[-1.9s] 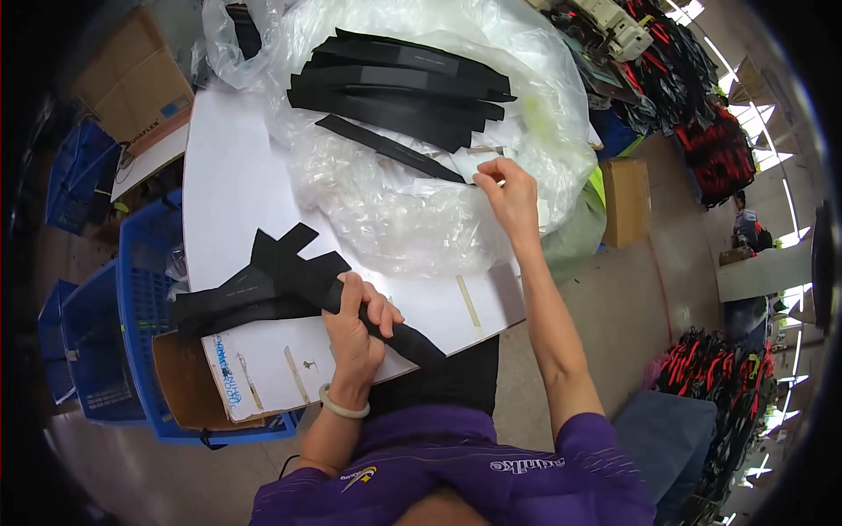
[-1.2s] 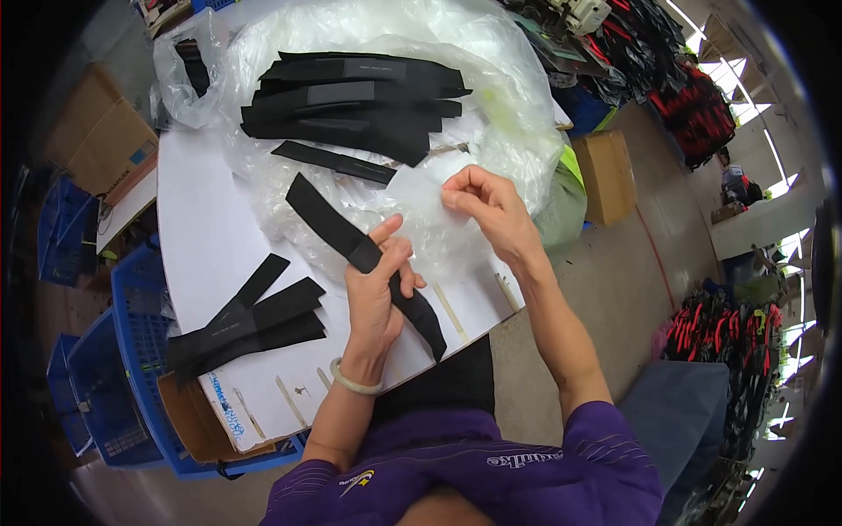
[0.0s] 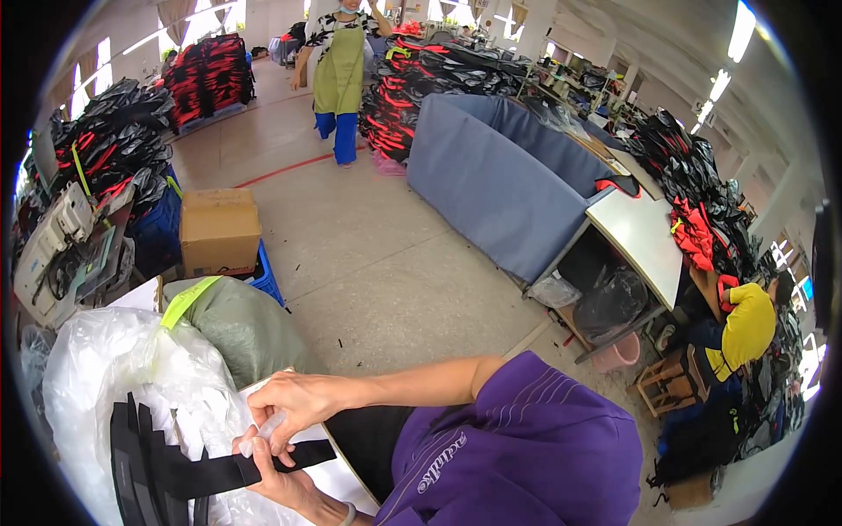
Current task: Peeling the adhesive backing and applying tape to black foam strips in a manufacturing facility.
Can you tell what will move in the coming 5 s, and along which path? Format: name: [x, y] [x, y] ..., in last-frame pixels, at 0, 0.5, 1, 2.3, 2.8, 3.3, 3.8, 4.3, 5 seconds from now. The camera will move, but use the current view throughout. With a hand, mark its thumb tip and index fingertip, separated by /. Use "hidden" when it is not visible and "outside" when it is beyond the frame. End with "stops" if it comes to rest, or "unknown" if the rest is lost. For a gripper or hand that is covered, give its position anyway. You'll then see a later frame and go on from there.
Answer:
black fabric strip: [250, 468] [258, 463] [255, 483] [264, 495] [275, 503] [273, 508] [275, 511] [276, 504] [299, 469]
translucent white tape piece: [261, 431] [270, 424] [286, 450] [289, 477] [302, 483] [308, 488] hidden hidden hidden
left hand: [253, 439]/[248, 429] [205, 470]/[222, 464] [210, 495]/[224, 478] [226, 509]/[239, 498] [242, 513]/[255, 500] [244, 518]/[255, 505] [249, 520]/[256, 503] [256, 496]/[268, 496] [291, 456]/[289, 479]
right hand: [281, 450]/[275, 422] [286, 423]/[281, 416] [293, 451]/[289, 438] [306, 470]/[289, 464] [309, 479]/[298, 477] [313, 484]/[297, 483] [341, 494]/[306, 492] [337, 481]/[314, 478] [345, 462]/[340, 458]

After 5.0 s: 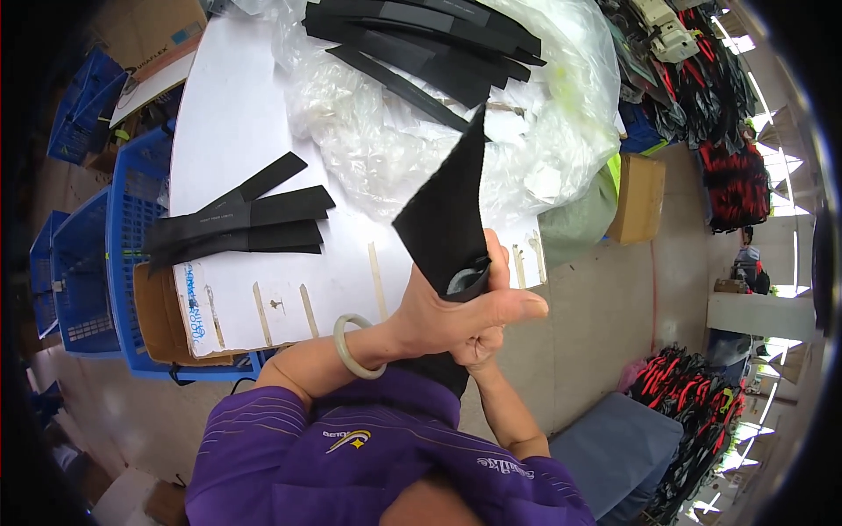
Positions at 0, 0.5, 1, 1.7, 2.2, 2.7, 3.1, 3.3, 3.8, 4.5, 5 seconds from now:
black fabric strip: [466, 283] [449, 267] [431, 229] [421, 278] [420, 282] [418, 282] [416, 284] [416, 281] [413, 286] [405, 289] [417, 286]
left hand: [520, 312]/[493, 299] [493, 245]/[473, 269] [427, 183]/[470, 200] [412, 326]/[433, 281] [423, 314]/[447, 278] [433, 307]/[446, 275] [433, 306]/[445, 276] [437, 307]/[447, 277] [446, 308]/[452, 275] [448, 317]/[453, 279] [437, 319]/[446, 280]
right hand: [438, 324]/[447, 321] [442, 324]/[449, 307] [455, 280]/[459, 272] [460, 309]/[459, 277] [467, 306]/[471, 275] [470, 301]/[473, 272] unknown

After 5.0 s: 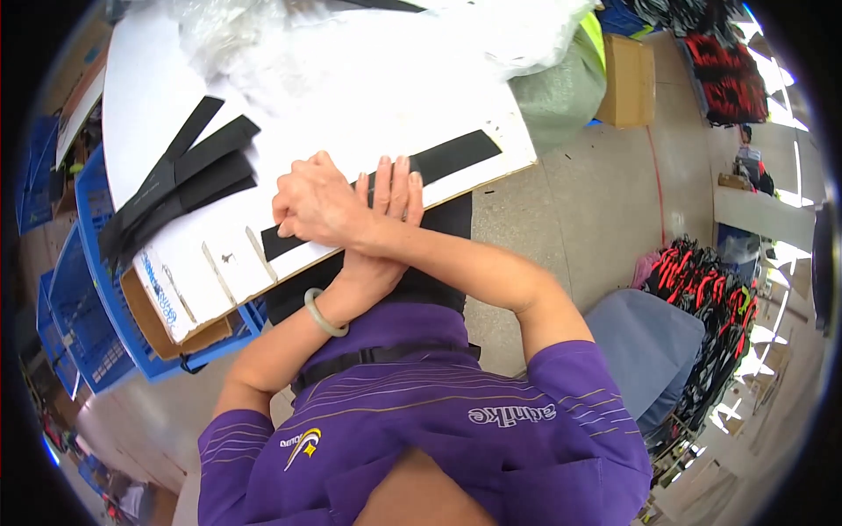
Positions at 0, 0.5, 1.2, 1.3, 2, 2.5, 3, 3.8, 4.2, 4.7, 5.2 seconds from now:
black fabric strip: [382, 189] [386, 188] [172, 173] [159, 178] stops
black fabric strip: [375, 4] [375, 4] outside outside [315, 63] [286, 68] [295, 41] [269, 104] [303, 39] [289, 55] [281, 89]
translucent white tape piece: hidden hidden hidden hidden hidden hidden hidden [421, 2] outside [349, 55] [343, 108]
left hand: [415, 224]/[414, 175] [410, 218]/[417, 178] [182, 192]/[167, 148] [196, 167]/[167, 121] [272, 26]/[311, 18] [235, 38]/[270, 35] [239, 7]/outside [279, 60]/[284, 81] outside/[344, 2] [356, 44]/[356, 41] [213, 22]/[254, 43]
right hand: [283, 231]/[290, 225] [294, 194]/[290, 184] outside outside [366, 81]/[373, 89] [345, 90]/[357, 79] [334, 96]/[357, 43] [436, 5]/outside [373, 23]/[379, 7] [364, 80]/[376, 66] [361, 122]/[379, 109]

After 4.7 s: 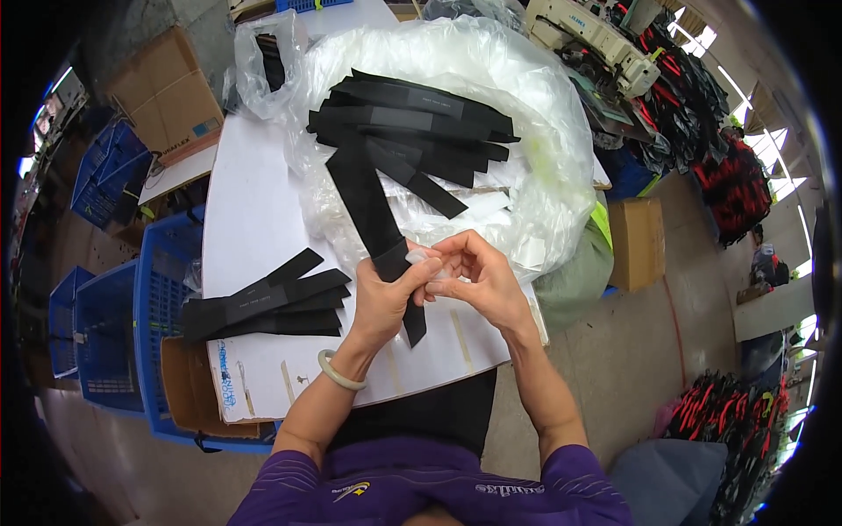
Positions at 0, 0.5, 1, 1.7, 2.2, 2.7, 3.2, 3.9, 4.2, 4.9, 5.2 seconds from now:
black fabric strip: [388, 250] [379, 273] [366, 270] [360, 273] [359, 271] [354, 274] [398, 301] [398, 300] [428, 352] stops
translucent white tape piece: [429, 264] [422, 301] [420, 297] [403, 306] [400, 303] [397, 301] [394, 297] hidden hidden hidden hidden
left hand: [435, 259]/[433, 253] [345, 208]/[368, 235] [333, 223]/[362, 242] [326, 223]/[353, 247] [322, 226]/[356, 248] [347, 239]/[368, 266] [455, 322]/[441, 321] [412, 297]/[436, 283] [436, 399]/[445, 348] [439, 387]/[457, 349] [441, 386]/[461, 348]
right hand: [436, 283]/[445, 275] [432, 312]/[443, 305] [426, 304]/[445, 307] [417, 325]/[433, 314] [403, 320]/[405, 302] [414, 333]/[413, 314] [414, 310]/[408, 286] [449, 331]/[457, 324] [457, 360]/[456, 341] [481, 366]/[484, 346] [480, 366]/[482, 347]

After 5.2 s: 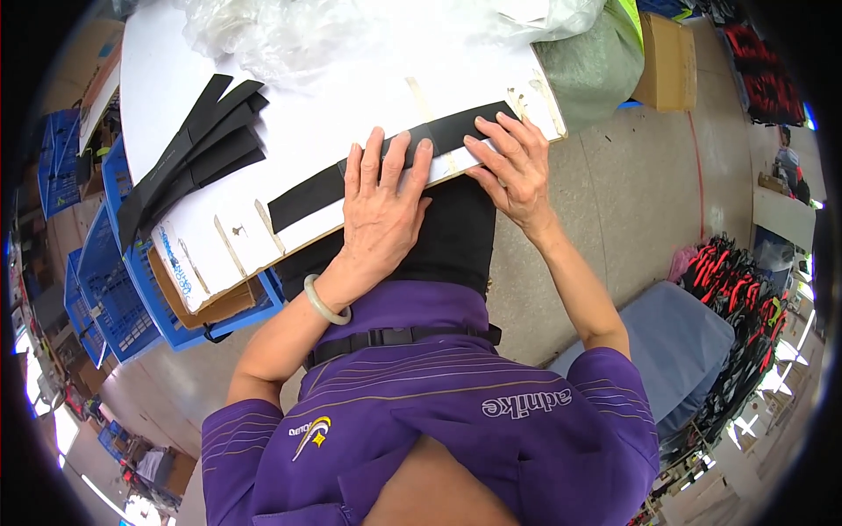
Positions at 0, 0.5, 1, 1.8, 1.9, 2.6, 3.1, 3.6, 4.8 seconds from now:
black fabric strip: [391, 159] [391, 160] [392, 159] [394, 156] [388, 160] [390, 157] [257, 170] [167, 166] [171, 158]
black fabric strip: outside outside outside outside outside outside outside outside [266, 40]
left hand: [418, 202]/[433, 146] [425, 199]/[431, 145] [429, 188]/[439, 144] [435, 190]/[441, 150] [428, 200]/[433, 159] [413, 196]/[426, 145] [249, 209]/[242, 148] [191, 161]/[166, 121] [243, 20]/[278, 17]
right hand: [469, 171]/[468, 144] [471, 171]/[473, 144] [473, 168]/[473, 145] [449, 153]/[445, 129] [409, 151]/[402, 132] [447, 138]/[442, 120] [486, 44]/[482, 25] outside [350, 80]/[359, 59]

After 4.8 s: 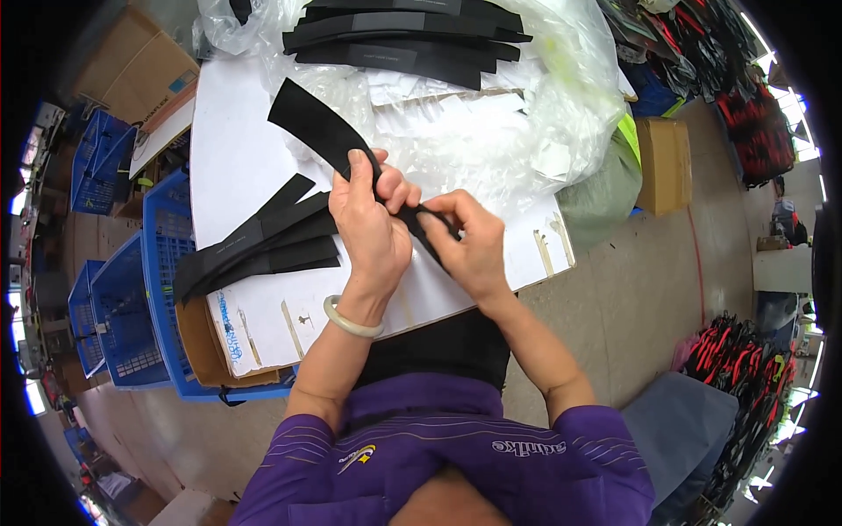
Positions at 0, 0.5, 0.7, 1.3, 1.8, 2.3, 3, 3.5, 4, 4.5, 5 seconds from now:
black fabric strip: [379, 181] [373, 195] [370, 189] [347, 221] [365, 221] [361, 194] [336, 206] [325, 208] [347, 204] [337, 198] [350, 222]
translucent white tape piece: hidden hidden hidden [484, 107] [481, 122] [421, 176] [408, 246] [407, 242] [395, 242] hidden hidden
left hand: [354, 151]/[379, 155] [363, 150]/[385, 173] [355, 144]/[383, 180] [359, 183]/[359, 204] [394, 195]/[391, 208] [408, 172]/[413, 157] [288, 150]/[327, 176] [282, 164]/[324, 185] [302, 153]/[344, 181] [295, 152]/[335, 178] [339, 208]/[396, 227]
right hand: [423, 219]/[431, 202] [422, 236]/[434, 215] [422, 229]/[428, 216] [502, 111]/[500, 107] [491, 124]/[496, 120] [423, 192]/[427, 173] [413, 260]/[426, 245] [408, 259]/[430, 243] [409, 248]/[415, 238] [398, 264]/[394, 238] [435, 282]/[437, 266]

